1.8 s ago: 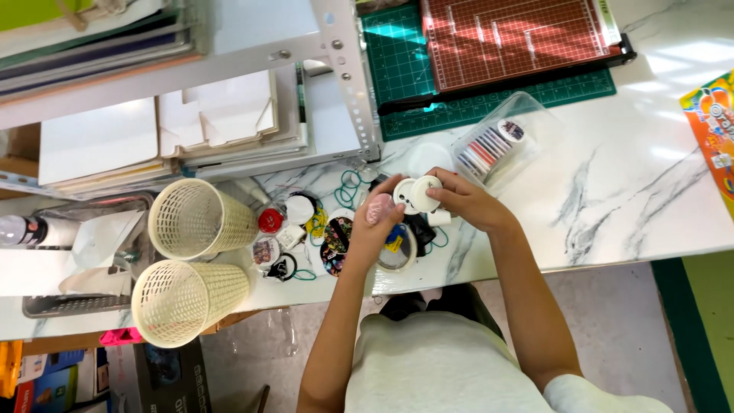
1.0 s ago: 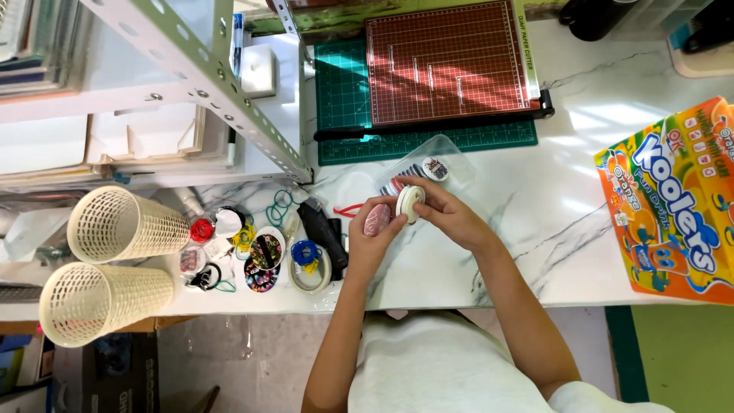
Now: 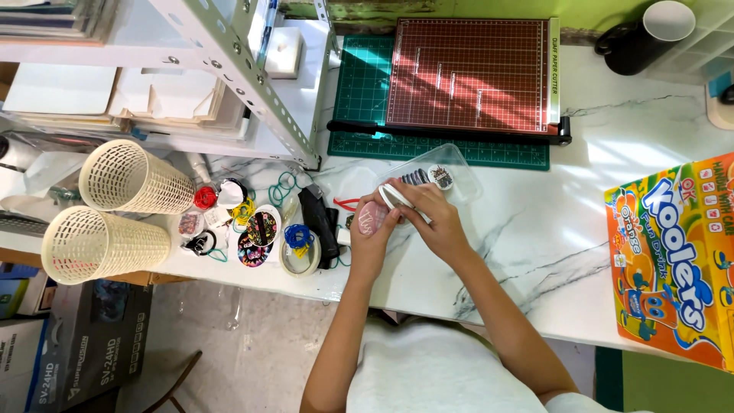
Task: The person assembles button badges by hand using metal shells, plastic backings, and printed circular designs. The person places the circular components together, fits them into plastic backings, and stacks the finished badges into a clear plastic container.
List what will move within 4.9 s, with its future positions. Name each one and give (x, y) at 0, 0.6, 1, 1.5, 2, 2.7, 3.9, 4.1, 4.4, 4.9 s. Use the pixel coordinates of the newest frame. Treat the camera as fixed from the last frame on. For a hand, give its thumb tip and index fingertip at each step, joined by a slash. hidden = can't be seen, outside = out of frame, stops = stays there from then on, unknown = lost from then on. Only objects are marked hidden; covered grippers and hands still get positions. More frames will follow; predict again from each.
pink printed button badge: (369, 218) (374, 214) (383, 211) (362, 207) (383, 207) (384, 204) (341, 226) (312, 235) (265, 253) (233, 262)
small stack of white-backed badges: (398, 200) (396, 196) (401, 199) (405, 209) (439, 173) (426, 179) (436, 178) stops
left hand: (396, 211)/(386, 200) (399, 210)/(385, 182) (407, 207)/(396, 184) (380, 202)/(372, 186) (395, 206)/(388, 187) (397, 206)/(389, 185) (324, 211)/(335, 205) (308, 227)/(313, 223) (256, 242)/(259, 236) (237, 263)/(242, 255)
right hand: (400, 210)/(396, 180) (402, 216)/(399, 184) (406, 217)/(410, 199) (403, 214)/(402, 201) (444, 178)/(448, 165) (430, 203)/(426, 161) (338, 238)/(333, 216) (316, 246)/(312, 232) (268, 265)/(254, 243) (267, 209)/(268, 202)

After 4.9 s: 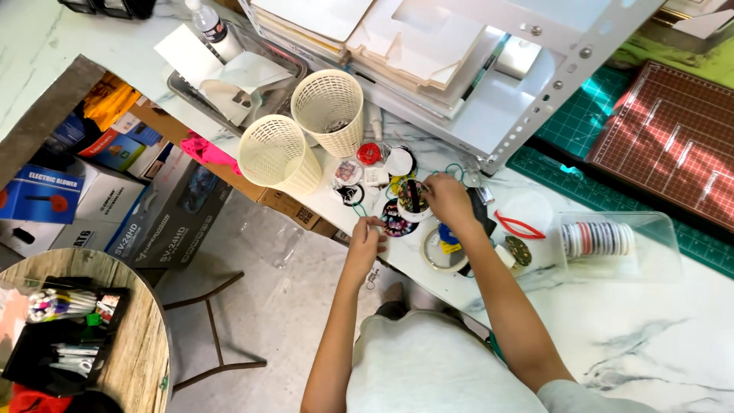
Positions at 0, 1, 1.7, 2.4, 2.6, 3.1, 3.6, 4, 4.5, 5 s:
pink printed button badge: (394, 234) (309, 213) (346, 205) (551, 262) (633, 285) (696, 266) outside stops
clear plastic container with badges: (616, 244) (616, 244) (616, 244) (616, 244) (616, 244) (611, 256) (623, 262) (654, 301) (711, 373) outside
small white charger block: (375, 176) (367, 178) (388, 190) (410, 202) (410, 202) (410, 202) (410, 202) (410, 202) (410, 202) hidden
left hand: (374, 228)/(380, 223) (332, 219)/(339, 213) (356, 192)/(363, 194) (522, 253)/(528, 248) (576, 276)/(579, 265) (599, 293)/(607, 249) (587, 297)/(603, 234) (607, 327)/(639, 273) (632, 370)/(692, 333) outside/(730, 379)
right hand: (423, 193)/(426, 188) (371, 187)/(365, 167) (395, 211)/(391, 193) (533, 266)/(543, 256) (602, 288)/(613, 277) (639, 255)/(643, 251) (681, 281)/(699, 268) (697, 334)/(709, 324) outside outside

